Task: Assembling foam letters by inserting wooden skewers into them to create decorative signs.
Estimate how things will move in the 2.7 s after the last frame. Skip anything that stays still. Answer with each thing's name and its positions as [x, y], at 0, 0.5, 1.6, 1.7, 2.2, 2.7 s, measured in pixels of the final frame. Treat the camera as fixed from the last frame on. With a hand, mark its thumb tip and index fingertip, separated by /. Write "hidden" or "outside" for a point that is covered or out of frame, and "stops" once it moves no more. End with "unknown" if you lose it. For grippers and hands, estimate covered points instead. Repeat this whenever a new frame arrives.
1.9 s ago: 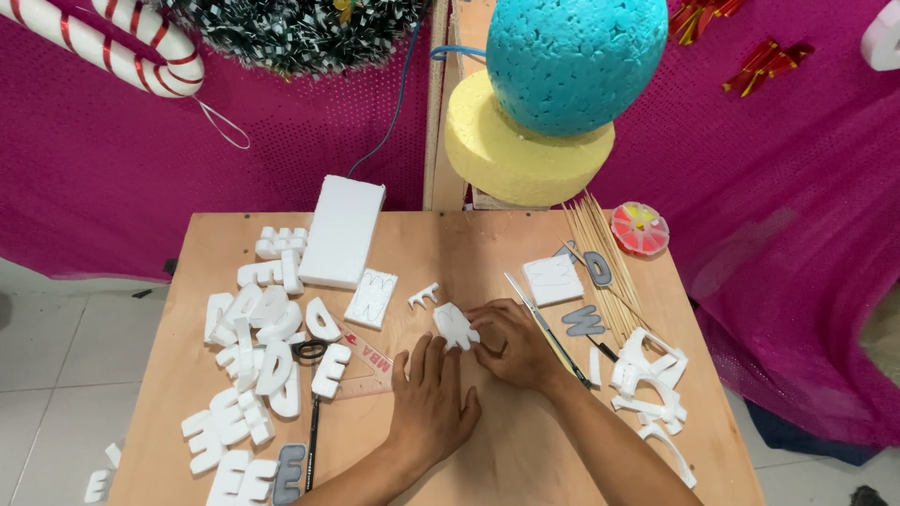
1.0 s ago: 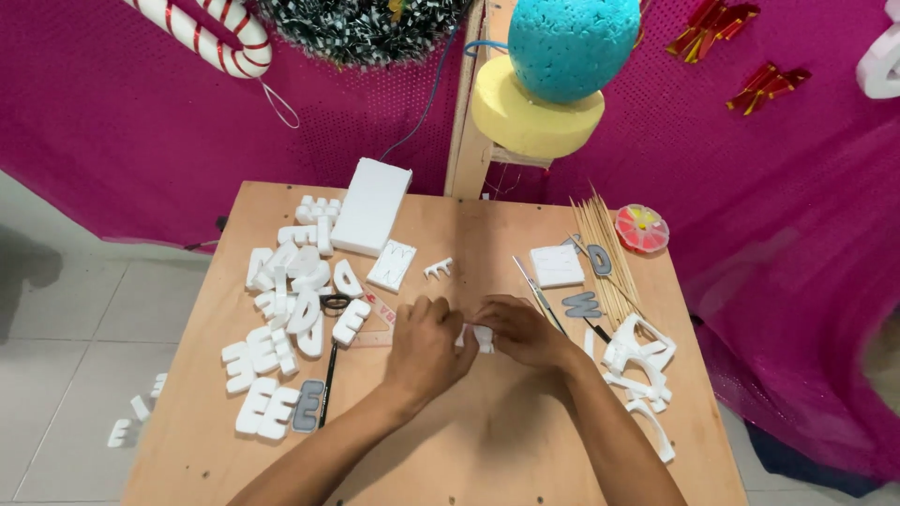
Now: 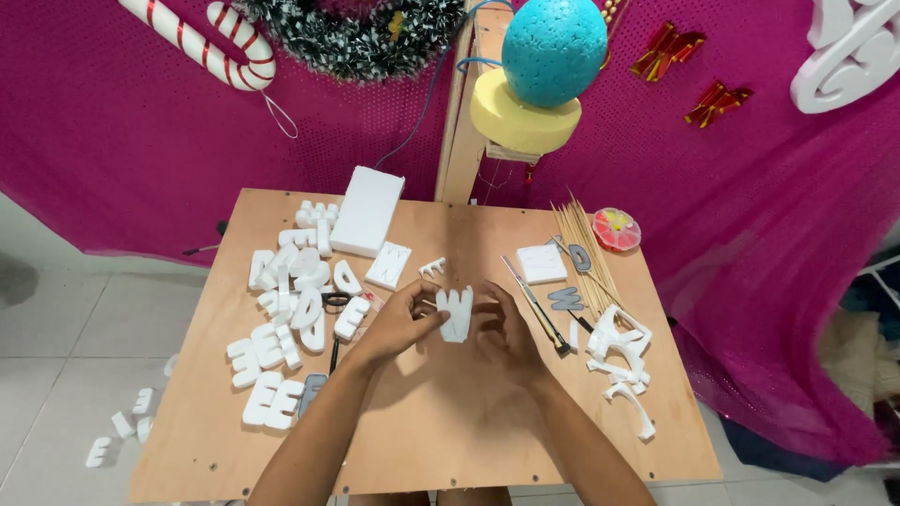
white foam letter W: [454, 313] [451, 304] [469, 328] [469, 329] [462, 320] [459, 312]
thin hooked white foam offcut: hidden [469, 304] [531, 287] stops
left hand: [448, 319]/[444, 298] [448, 313]/[439, 297] [458, 334]/[459, 314] [458, 338]/[459, 315] [454, 329]/[452, 303] [454, 324]/[441, 308]
right hand: [481, 339]/[486, 286] [462, 332]/[465, 312] [495, 320]/[490, 299] [493, 326]/[486, 307] [523, 305]/[510, 297] [457, 348]/[470, 298]

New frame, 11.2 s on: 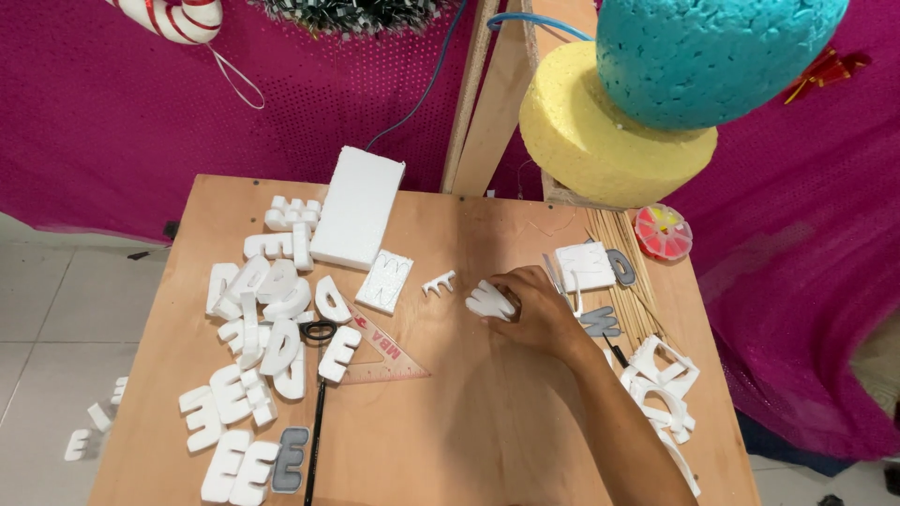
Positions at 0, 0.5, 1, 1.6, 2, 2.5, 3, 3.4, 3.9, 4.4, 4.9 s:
white foam letter W: [489, 301] [492, 308] [542, 348] [500, 380] [498, 383] [505, 368] [497, 371] [496, 376] [484, 376] [486, 387] [484, 376]
right hand: [488, 327]/[491, 284] [489, 336]/[492, 291] [548, 375]/[536, 324] [495, 395]/[518, 363] [486, 396]/[513, 369] [492, 389]/[523, 352] [482, 399]/[510, 346] [480, 406]/[507, 351] [489, 400]/[511, 348] [514, 377]/[510, 363] [502, 384]/[516, 348]

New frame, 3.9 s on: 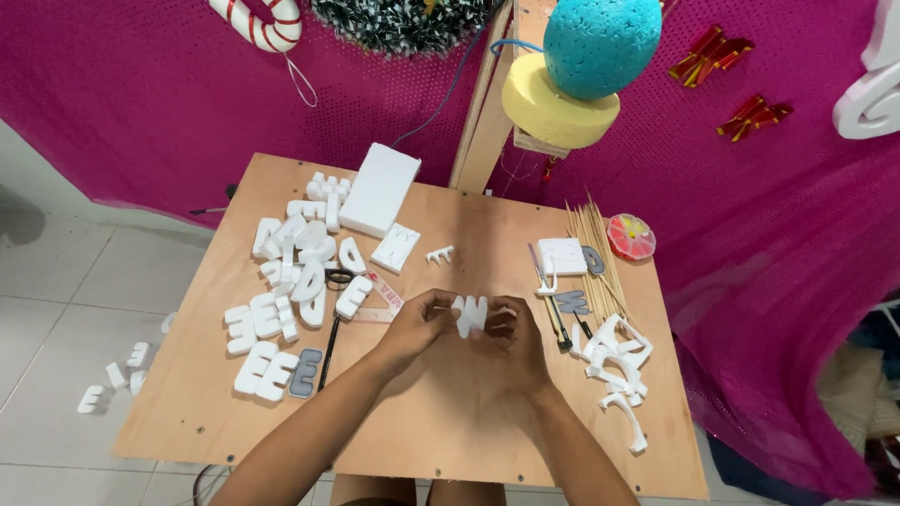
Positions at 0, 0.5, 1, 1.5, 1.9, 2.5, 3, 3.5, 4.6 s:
white foam letter W: [470, 316] [470, 322] [470, 316] [481, 307] [510, 296] [522, 293] [560, 276] [487, 269] [483, 260]
left hand: [462, 313]/[462, 300] [465, 317]/[465, 303] [465, 315]/[463, 300] [466, 330]/[460, 310] [460, 332]/[460, 304] [466, 332]/[470, 323] [509, 399]/[524, 376] [510, 412]/[517, 371] [510, 399]/[518, 364]
right hand: [472, 332]/[493, 298] [493, 316]/[491, 305] [484, 324]/[497, 299] [480, 325]/[492, 296] [509, 321]/[522, 292] [525, 314]/[537, 286] [562, 291]/[576, 268] [505, 265]/[490, 241] [483, 280]/[487, 252]

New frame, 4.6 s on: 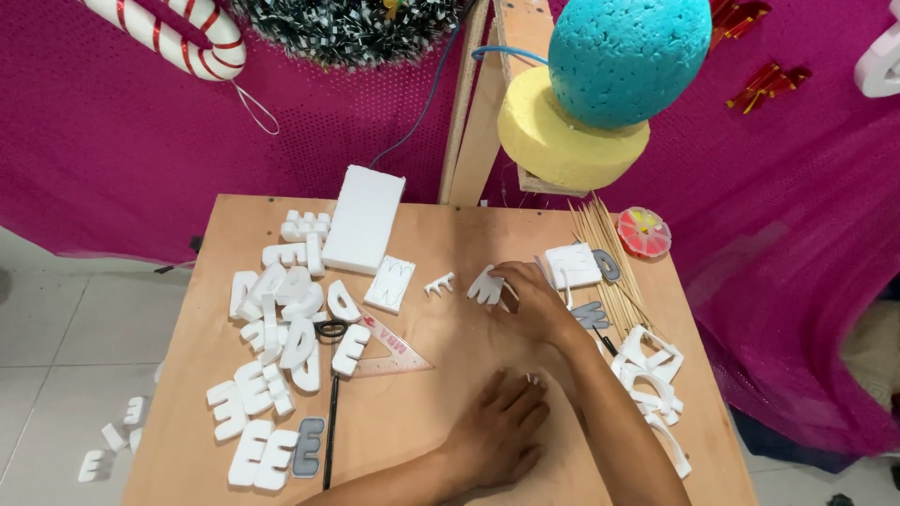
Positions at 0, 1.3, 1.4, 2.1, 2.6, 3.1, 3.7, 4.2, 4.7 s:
white foam letter W: [487, 287] [486, 291] [487, 291] [526, 304] [531, 342] [512, 360] [503, 369] [518, 353] [504, 361]
left hand: [538, 449]/[541, 408] [537, 451]/[540, 410] [537, 450]/[540, 409] [537, 450]/[536, 424] [519, 421]/[524, 411] [477, 402]/[483, 376] [480, 391]/[483, 376] [471, 370]/[469, 370] [486, 370]/[485, 355]
right hand: [490, 310]/[490, 278] [493, 313]/[489, 279] [492, 314]/[488, 280] [534, 329]/[527, 291] [541, 370]/[532, 329] [517, 388]/[521, 337] [505, 398]/[505, 346] [512, 378]/[526, 332] [502, 392]/[514, 340]

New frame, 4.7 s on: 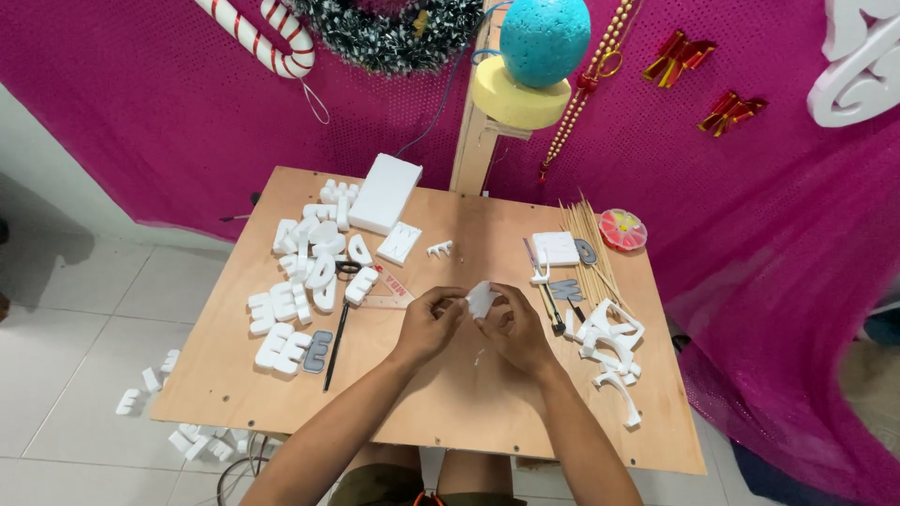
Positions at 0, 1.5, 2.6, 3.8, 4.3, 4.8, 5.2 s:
white foam letter W: [481, 299] [476, 301] [466, 260] stops
left hand: [465, 304]/[466, 295] [464, 303]/[464, 298] [459, 269]/[452, 249] stops
right hand: [476, 323]/[491, 285] [476, 319]/[494, 295] [474, 270]/[481, 262] stops

